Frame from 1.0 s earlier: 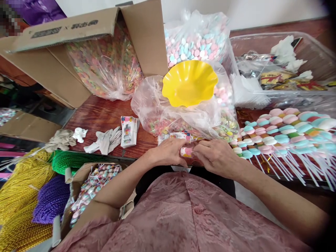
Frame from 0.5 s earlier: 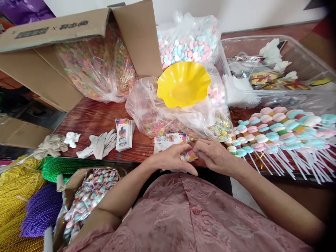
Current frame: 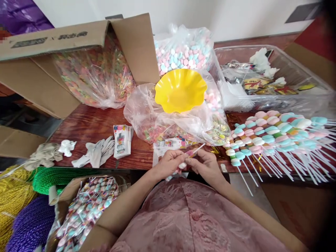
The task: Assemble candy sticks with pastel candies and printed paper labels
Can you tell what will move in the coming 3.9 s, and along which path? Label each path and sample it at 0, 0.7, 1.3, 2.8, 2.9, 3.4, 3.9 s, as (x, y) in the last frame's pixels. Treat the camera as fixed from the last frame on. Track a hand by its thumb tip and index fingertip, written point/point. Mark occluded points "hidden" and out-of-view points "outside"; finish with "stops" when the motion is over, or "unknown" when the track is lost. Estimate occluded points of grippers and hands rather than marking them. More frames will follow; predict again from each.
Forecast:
pastel candy skewer in printed wrapper: (180, 167) (171, 183) (186, 157) (182, 155) (183, 154) (185, 155) (186, 156)
left hand: (190, 153)/(185, 163) (188, 177)/(178, 184) (194, 155)/(190, 163) (192, 150)/(191, 156) stops
right hand: (188, 158)/(189, 154) (189, 171)/(186, 172) (224, 150)/(215, 143) (193, 148)/(189, 149) (194, 149)/(191, 149) (197, 152)/(193, 154) (194, 154)/(193, 156)

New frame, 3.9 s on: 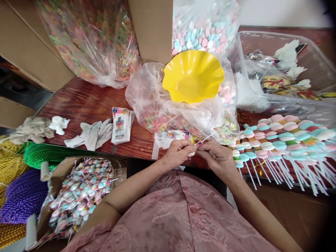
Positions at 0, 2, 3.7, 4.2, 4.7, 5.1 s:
pastel candy skewer: hidden hidden hidden (262, 156) (262, 156) (281, 159)
clear printed candy wrapper: hidden hidden (171, 139) (173, 135) (179, 133) (176, 135)
left hand: (200, 147)/(195, 153) (188, 118)/(192, 108) (166, 153)/(166, 155) (178, 142)/(178, 144) (179, 136)/(177, 140) (174, 138)/(175, 141)

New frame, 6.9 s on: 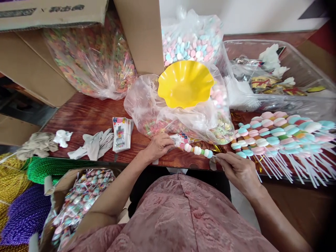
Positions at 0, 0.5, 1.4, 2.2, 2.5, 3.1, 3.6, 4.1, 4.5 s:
pastel candy skewer: (196, 150) (194, 149) (184, 145) (180, 150) (178, 152) (183, 156) stops
clear printed candy wrapper: (176, 141) (180, 142) (176, 144) (172, 149) (171, 151) (175, 157) (174, 159) (173, 158) (175, 154)
left hand: (175, 146)/(174, 147) (180, 148)/(183, 144) (188, 154)/(179, 145) (179, 152)/(174, 150) (181, 157)/(177, 152) (187, 171)/(192, 148) (182, 177)/(186, 150) (184, 176)/(181, 164) (189, 171)/(184, 160)

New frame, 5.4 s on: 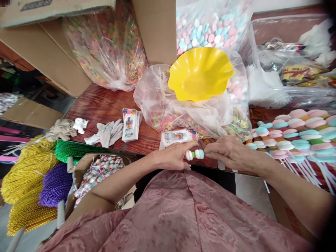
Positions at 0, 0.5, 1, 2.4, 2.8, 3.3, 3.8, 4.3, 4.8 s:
pastel candy skewer: (190, 155) (202, 121) (187, 121) (178, 120) (172, 120) (173, 124) (180, 124) (185, 117) (188, 133)
clear printed candy wrapper: (182, 155) (192, 131) (163, 98) (162, 101) (163, 112) (160, 106) (168, 103) (180, 115) (183, 132)
left hand: (190, 169)/(203, 149) (199, 151)/(192, 133) (176, 95)/(178, 108) (176, 103)/(180, 117) (157, 92)/(161, 102) (165, 95)/(166, 106) (180, 99)/(179, 103) (189, 116)/(197, 118) (186, 135)/(188, 132)
right hand: (207, 153)/(211, 160) (219, 139)/(214, 142) (201, 138)/(200, 146) (184, 130)/(183, 142) (191, 132)/(187, 133) (183, 135)/(189, 147) (189, 134)/(185, 136) (190, 129)/(189, 137) (200, 138)/(205, 148)

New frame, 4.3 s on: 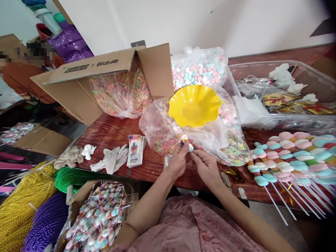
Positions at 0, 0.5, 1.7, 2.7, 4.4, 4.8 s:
pastel candy skewer: (185, 143) (189, 158) (186, 156) (186, 162) (188, 160) (191, 172)
clear printed candy wrapper: (181, 141) (184, 157) (185, 156) (185, 162) (188, 160) (191, 172)
left hand: (188, 143)/(195, 144) (187, 160)/(189, 157) (184, 167)/(184, 169) (180, 169)/(183, 166) (188, 153)/(189, 158) (197, 163)/(201, 164)
right hand: (191, 154)/(191, 162) (200, 163)/(207, 172) (198, 162)/(198, 165) (193, 168)/(193, 171) (195, 161)/(195, 152) (198, 162)/(196, 163)

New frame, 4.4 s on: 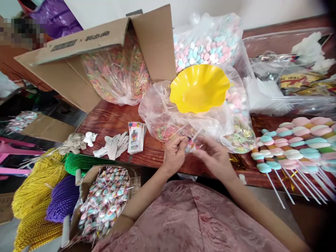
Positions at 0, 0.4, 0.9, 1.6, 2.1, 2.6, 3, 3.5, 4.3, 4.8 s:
pastel candy skewer: (188, 147) (191, 159) (187, 164) (185, 166) (182, 178) (185, 172) (180, 157) (186, 153) (179, 150) (176, 151)
clear printed candy wrapper: (188, 147) (191, 159) (186, 166) (185, 166) (181, 179) (185, 172) (180, 157) (186, 153) (179, 150) (176, 151)
left hand: (189, 140)/(190, 145) (198, 150)/(202, 151) (197, 151)/(197, 156) (193, 164)/(191, 171) (197, 174)/(190, 179) (193, 170)/(193, 175) (188, 152)/(188, 151) (196, 149)/(197, 152) (185, 147)/(186, 148) (183, 148)/(185, 149)
right hand: (195, 148)/(196, 138) (198, 149)/(196, 150) (207, 150)/(201, 142) (203, 160)/(199, 163) (203, 174)/(191, 168) (205, 165)/(203, 168) (216, 152)/(216, 157) (222, 151)/(220, 155) (206, 165)/(200, 167) (207, 163)/(202, 165)

